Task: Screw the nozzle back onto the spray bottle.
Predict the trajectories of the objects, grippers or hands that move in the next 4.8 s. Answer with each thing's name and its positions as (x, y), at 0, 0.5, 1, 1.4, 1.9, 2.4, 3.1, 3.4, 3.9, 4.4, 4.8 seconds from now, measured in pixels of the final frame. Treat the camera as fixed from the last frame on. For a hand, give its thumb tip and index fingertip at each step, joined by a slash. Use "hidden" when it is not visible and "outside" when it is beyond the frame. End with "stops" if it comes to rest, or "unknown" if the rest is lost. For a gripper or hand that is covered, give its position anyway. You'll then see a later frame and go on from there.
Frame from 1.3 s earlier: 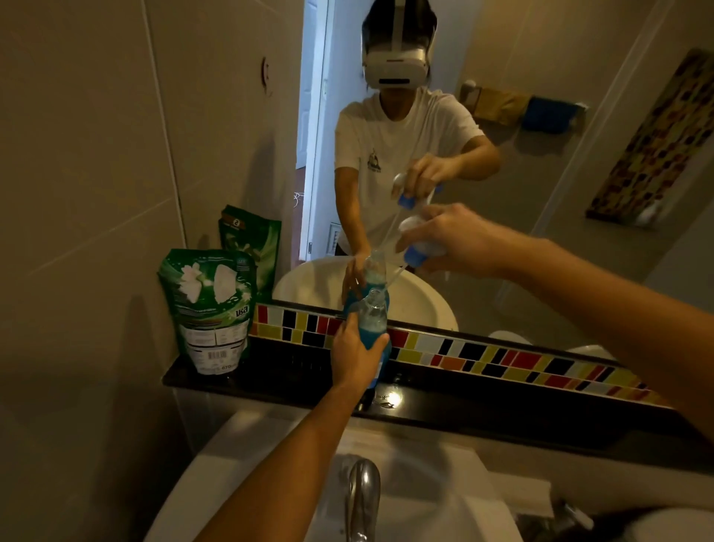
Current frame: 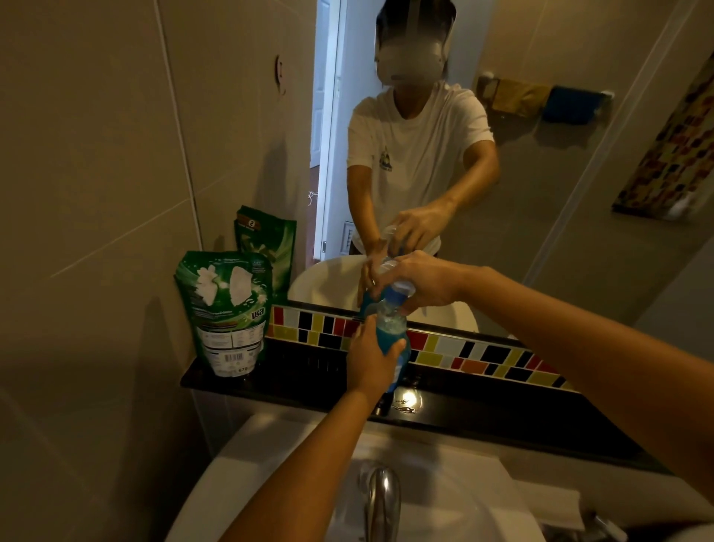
left hand: (403, 339)/(388, 320) (402, 341)/(387, 319) (416, 351)/(385, 321) stops
right hand: (400, 312)/(372, 290) (403, 314)/(381, 294) (402, 314)/(381, 299) (395, 316)/(380, 296) (405, 307)/(384, 300) (388, 311)/(382, 296) (403, 314)/(382, 299) (393, 314)/(384, 297) (396, 319)/(384, 299) (402, 317)/(378, 301) (398, 314)/(380, 294)

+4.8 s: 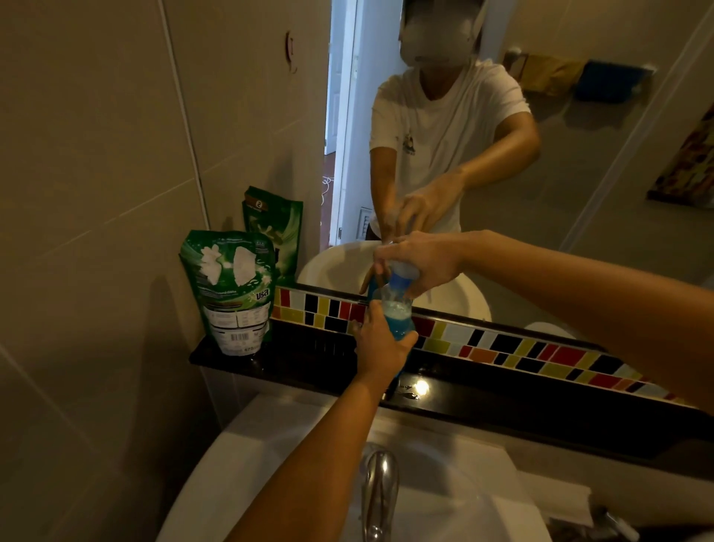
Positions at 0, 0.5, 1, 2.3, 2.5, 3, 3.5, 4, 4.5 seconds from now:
left hand: (418, 333)/(388, 305) (416, 333)/(387, 305) (418, 334)/(388, 308) (417, 333)/(390, 308) (418, 334)/(392, 310) (418, 334)/(392, 309) (419, 334)/(392, 308) (417, 333)/(390, 307) (376, 336)/(371, 307)
right hand: (401, 298)/(383, 278) (401, 299)/(387, 283) (401, 298)/(390, 283) (398, 298)/(391, 283) (400, 302)/(385, 284) (407, 301)/(386, 285) (400, 299)/(389, 283) (400, 298)/(391, 282) (455, 277)/(443, 280)

